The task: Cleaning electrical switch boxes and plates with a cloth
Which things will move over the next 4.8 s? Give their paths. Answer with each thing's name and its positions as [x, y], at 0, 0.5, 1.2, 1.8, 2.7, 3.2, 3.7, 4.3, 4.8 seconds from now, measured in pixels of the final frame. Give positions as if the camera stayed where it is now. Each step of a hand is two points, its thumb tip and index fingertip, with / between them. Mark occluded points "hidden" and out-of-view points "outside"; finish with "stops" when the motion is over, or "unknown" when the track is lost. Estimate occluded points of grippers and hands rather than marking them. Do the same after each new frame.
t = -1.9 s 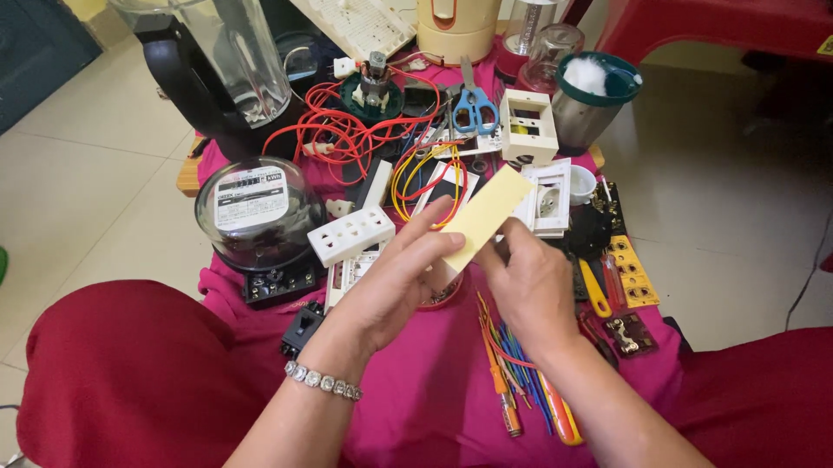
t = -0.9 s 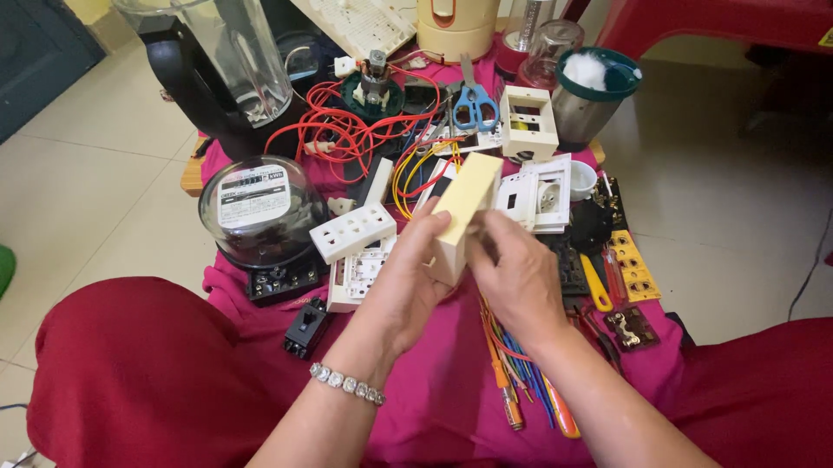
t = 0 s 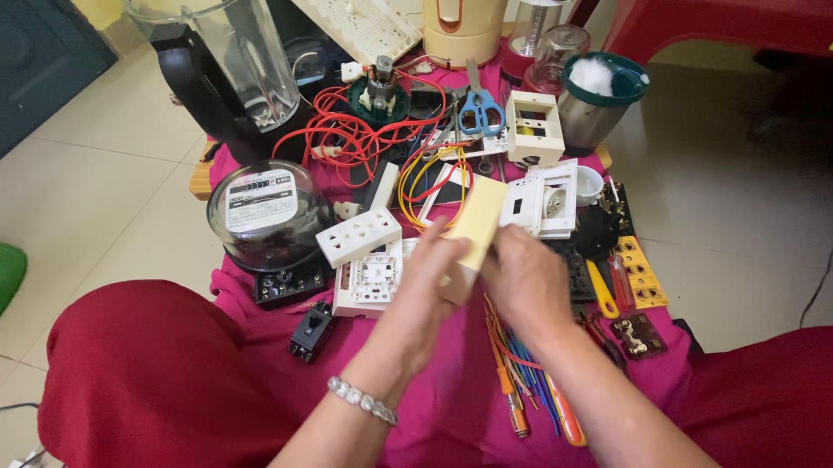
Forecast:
cream plastic switch box: [472, 234] [410, 202] [345, 192] stops
white switch plate with rectangular slot: [522, 205] [522, 205] [522, 205] [522, 205] [506, 192] [448, 231] [473, 246] stops
small white cleaning wad: hidden [446, 280] [558, 237] [550, 233] [532, 224] [517, 236] [509, 234] [500, 232] [508, 233]
left hand: [471, 238]/[442, 213] [448, 230]/[392, 189] [400, 223]/[349, 176] [433, 253]/[423, 213] [406, 244]/[385, 207] [421, 224]/[423, 220] [474, 263]/[468, 233] [474, 271]/[480, 242] [474, 279]/[482, 248]
right hand: [480, 252]/[487, 253] [465, 282]/[456, 280] [567, 210]/[565, 224] [525, 241]/[524, 226] [536, 193]/[536, 180] [508, 201]/[503, 198] [490, 229]/[481, 205] [507, 224]/[503, 216] [515, 227]/[511, 216]

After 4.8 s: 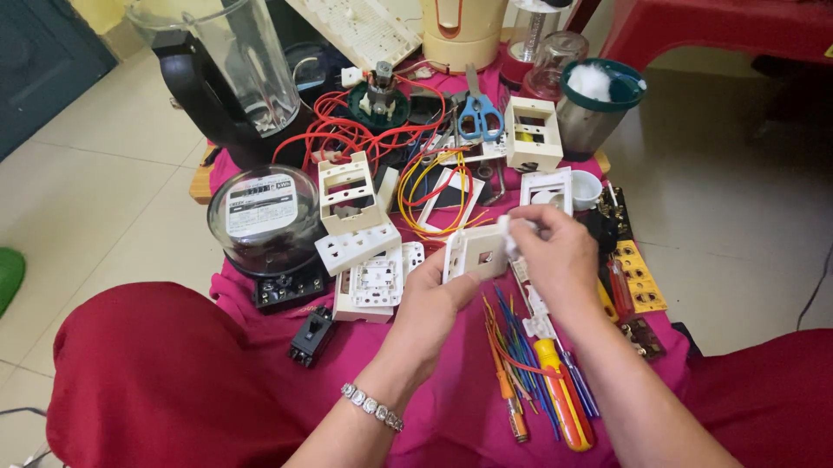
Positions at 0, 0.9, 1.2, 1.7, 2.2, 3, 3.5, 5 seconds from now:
white switch plate with rectangular slot: [478, 252] [471, 255] [453, 241] [456, 233] [460, 227] [470, 251] [453, 237] [428, 206]
small white cleaning wad: [509, 235] [506, 216] [505, 218] [501, 230] [506, 210] [497, 207] [492, 226] [462, 262]
left hand: [475, 282]/[483, 250] [462, 247]/[450, 228] [440, 236]/[432, 212] [432, 221]/[434, 199] [412, 216]/[431, 200] [458, 235]/[471, 237] [438, 223]/[451, 225] [398, 204]/[417, 193]
right hand: [516, 230]/[512, 218] [498, 227]/[498, 215] [513, 213]/[514, 200] [483, 231]/[492, 213] [500, 213]/[512, 200] [494, 210]/[494, 205] [483, 226]/[486, 219] [438, 262]/[442, 250]

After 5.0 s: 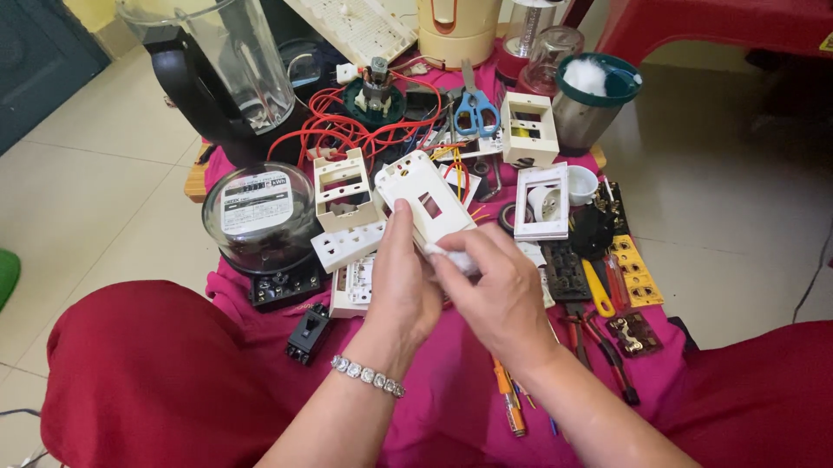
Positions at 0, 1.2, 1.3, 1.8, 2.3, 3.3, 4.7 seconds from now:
white switch plate with rectangular slot: [426, 205] [457, 196] [463, 201] [448, 196] [444, 199] [469, 234] [451, 216]
small white cleaning wad: [459, 261] [476, 241] [487, 238] [483, 251] [487, 248] [519, 217] [436, 257]
left hand: [395, 203]/[415, 192] [447, 213]/[460, 201] [452, 211]/[463, 195] [438, 207]/[446, 190] [435, 206]/[437, 186] [445, 219]/[467, 226] [424, 218]/[462, 230]
right hand: [436, 261]/[439, 249] [470, 247]/[466, 244] [480, 239]/[478, 233] [460, 255]/[474, 228] [467, 247]/[469, 237] [501, 223]/[503, 198] [427, 267]/[422, 241]

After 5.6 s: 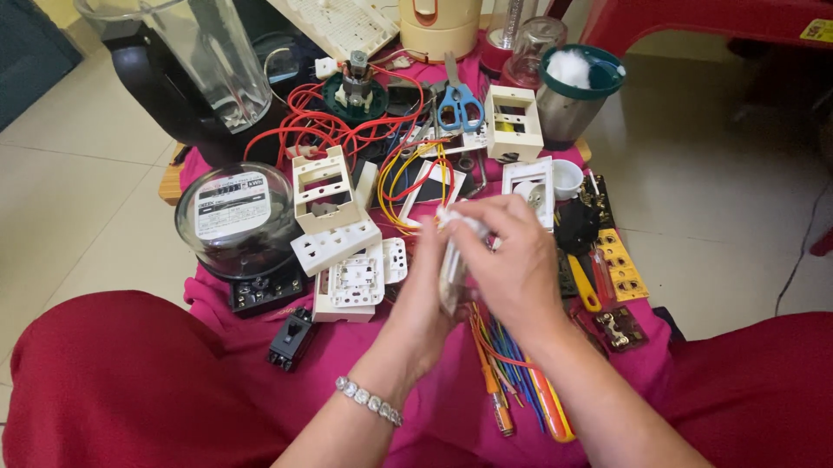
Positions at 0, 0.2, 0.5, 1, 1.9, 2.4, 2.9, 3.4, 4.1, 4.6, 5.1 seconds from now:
white switch plate with rectangular slot: [453, 264] [475, 267] [471, 271] [473, 283] [465, 281] [449, 273] [454, 267] [437, 249] [444, 247] [458, 249] [450, 247]
small white cleaning wad: [458, 221] [486, 214] [471, 211] [467, 227] [487, 218] [478, 217] [469, 216] [459, 214] [451, 241] [493, 227] [472, 232]
left hand: [427, 215]/[459, 226] [482, 234]/[471, 230] [474, 246]/[471, 243] [486, 277]/[487, 260] [456, 239]/[474, 259] [434, 230]/[434, 229] [443, 221]/[459, 233] [379, 205]/[445, 211] [392, 205]/[462, 213] [414, 202]/[469, 210] [397, 211]/[454, 213]
right hand: [453, 229]/[452, 213] [476, 215]/[475, 201] [473, 216]/[470, 202] [465, 230]/[458, 215] [499, 211]/[488, 202] [466, 222]/[458, 220] [456, 220]/[448, 218] [463, 219]/[467, 188] [435, 245]/[438, 230] [473, 222]/[474, 215] [463, 231]/[460, 217]

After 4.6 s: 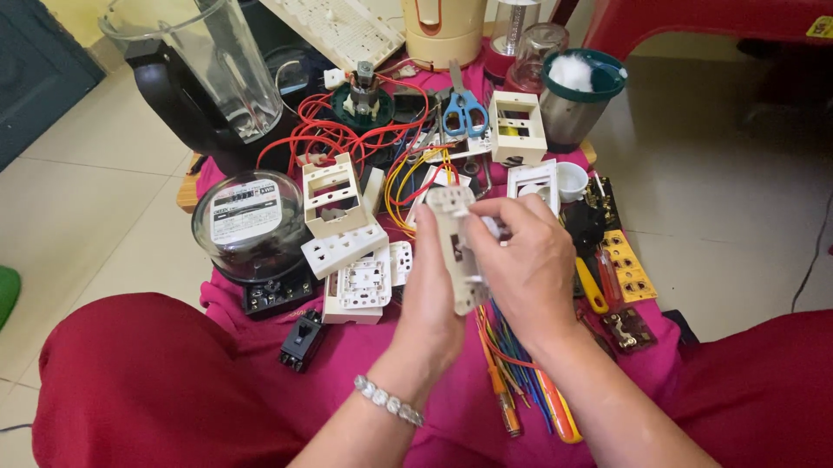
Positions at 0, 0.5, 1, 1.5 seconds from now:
white switch plate with rectangular slot: [457, 250] [449, 248] [460, 247] [433, 248]
small white cleaning wad: [491, 227] [470, 232] [459, 232] [449, 232]
left hand: [412, 204]/[468, 211] [397, 213]/[453, 215] [436, 219]/[471, 227] [404, 197]/[429, 212]
right hand: [471, 222]/[472, 215] [461, 232]/[458, 218] [473, 235]/[472, 230] [450, 251]/[443, 223]

